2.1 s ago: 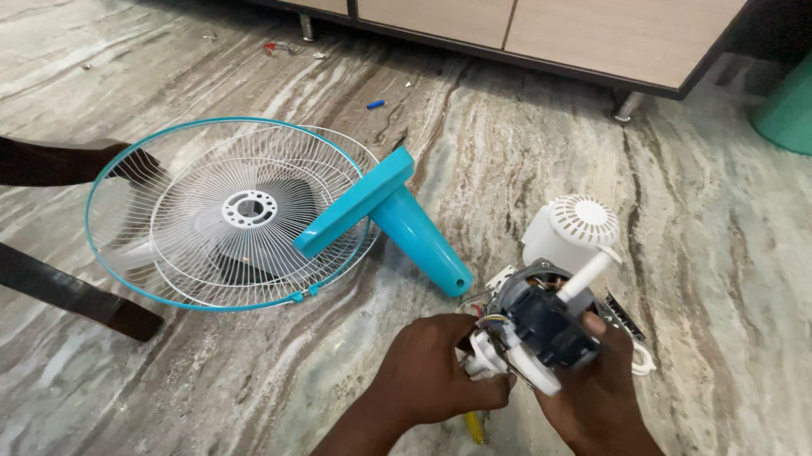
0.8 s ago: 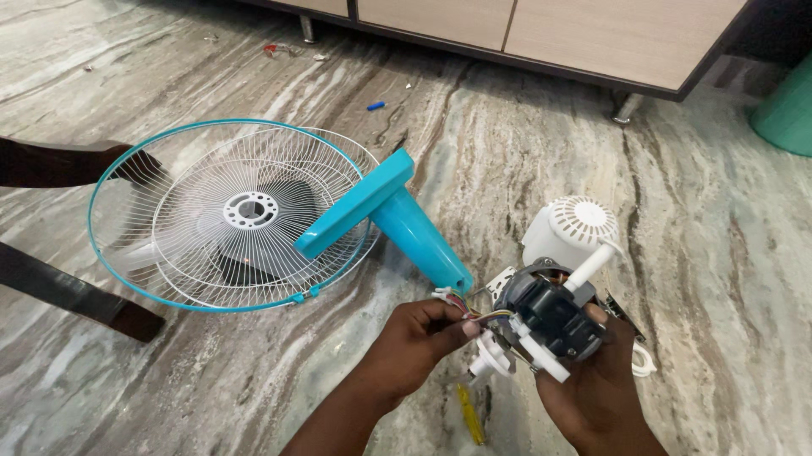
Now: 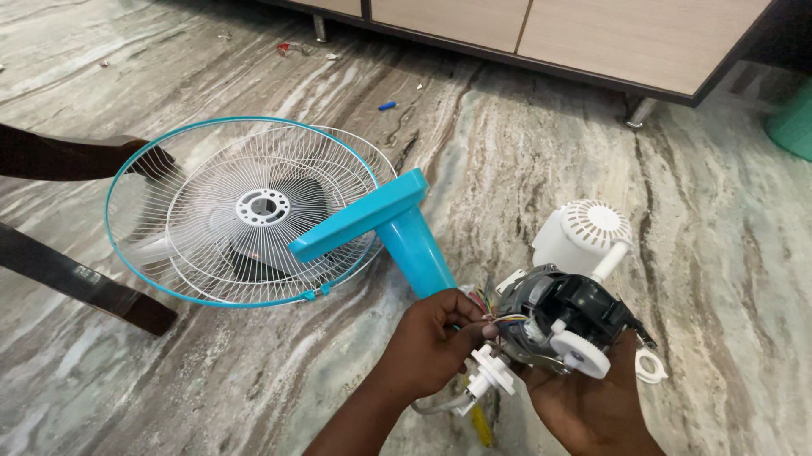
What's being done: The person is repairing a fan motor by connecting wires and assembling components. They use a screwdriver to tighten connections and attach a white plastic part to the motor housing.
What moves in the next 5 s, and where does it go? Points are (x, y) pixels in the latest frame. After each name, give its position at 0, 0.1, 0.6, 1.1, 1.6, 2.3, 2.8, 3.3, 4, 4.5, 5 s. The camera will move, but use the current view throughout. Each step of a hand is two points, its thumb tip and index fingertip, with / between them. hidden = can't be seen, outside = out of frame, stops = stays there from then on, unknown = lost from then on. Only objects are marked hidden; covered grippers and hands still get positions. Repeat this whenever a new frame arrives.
grey and black fan motor with white bracket: (558, 322) (548, 319) (536, 309) (542, 321) (557, 302) (542, 310) (535, 303) (550, 293) (638, 283) (681, 259) (658, 248)
teal fan base with neck: (391, 225) (391, 225) (391, 225) (391, 225) (391, 225) (391, 225) (394, 222) (402, 230) (353, 216) (363, 224) (423, 247)
left hand: (489, 331)/(482, 328) (486, 326)/(482, 323) (488, 325)/(492, 318) (505, 378)/(509, 337) (508, 349)/(474, 299) (475, 359)/(460, 340) (421, 277)/(389, 276) (442, 271)/(435, 272) (389, 233)/(398, 221) (385, 247)/(412, 229) (407, 266)/(446, 251)
right hand: (620, 317)/(551, 291) (598, 310)/(548, 293) (581, 311)/(551, 284) (588, 318)/(546, 294) (614, 307)/(561, 285) (570, 307)/(565, 305) (551, 311)/(567, 300) (581, 302)/(581, 295) (695, 293)/(663, 274) (753, 284)/(700, 252) (738, 276)/(678, 232)

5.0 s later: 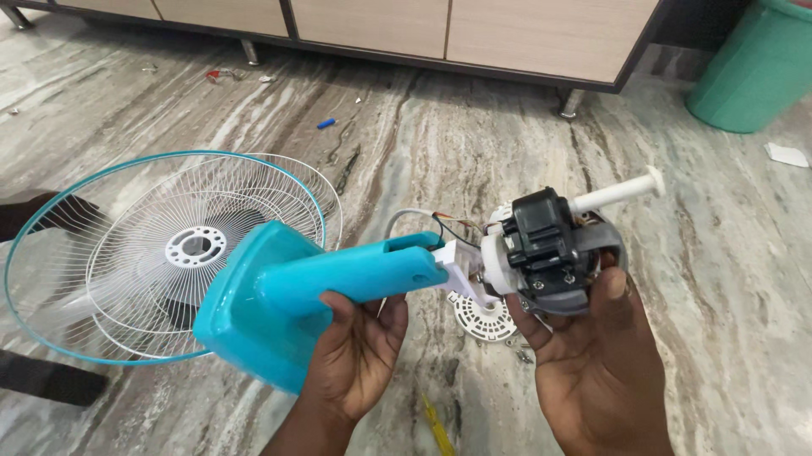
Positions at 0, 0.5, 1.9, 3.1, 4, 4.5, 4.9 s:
grey and black fan motor with white bracket: (556, 253) (525, 236) (520, 368) (480, 295) (491, 284) stops
teal fan base with neck: (298, 291) (296, 293) (321, 370) (349, 377) stops
left hand: (331, 296)/(375, 273) (435, 312)/(373, 248) (437, 350)/(418, 297) (420, 320)/(390, 271) (411, 317)/(395, 274) (415, 315)/(395, 273) (424, 322)/(398, 278)
right hand: (621, 275)/(575, 234) (576, 253)/(565, 232) (530, 397)/(514, 283) (493, 374)/(551, 243) (535, 357)/(573, 322) (514, 364)/(565, 330) (496, 355)/(559, 335)

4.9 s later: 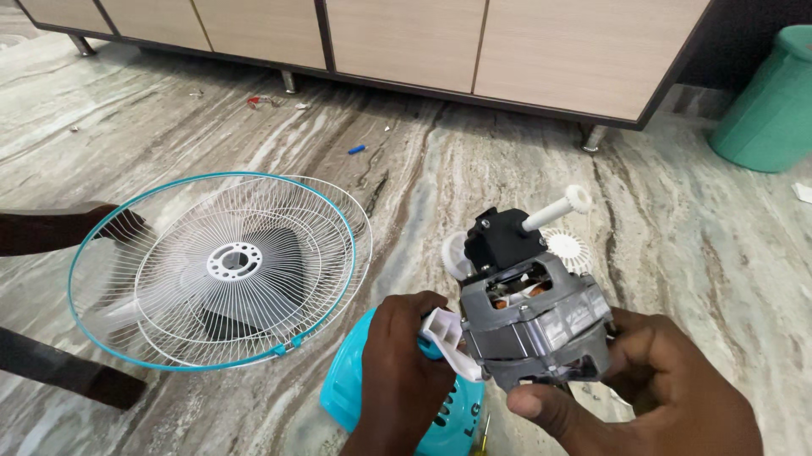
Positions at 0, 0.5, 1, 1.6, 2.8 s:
grey and black fan motor with white bracket: (528, 310) (524, 311) (520, 326) (546, 350) (492, 350)
teal fan base with neck: (400, 390) (404, 388) (414, 399) (419, 405) (222, 252)
left hand: (460, 346)/(438, 303) (461, 345)/(441, 302) (458, 353)/(442, 310) (462, 360)/(436, 283) (335, 291)/(362, 252)
right hand: (532, 382)/(595, 366) (519, 387)/(622, 286) (528, 416)/(600, 299) (568, 424)/(600, 311) (505, 399)/(515, 325)

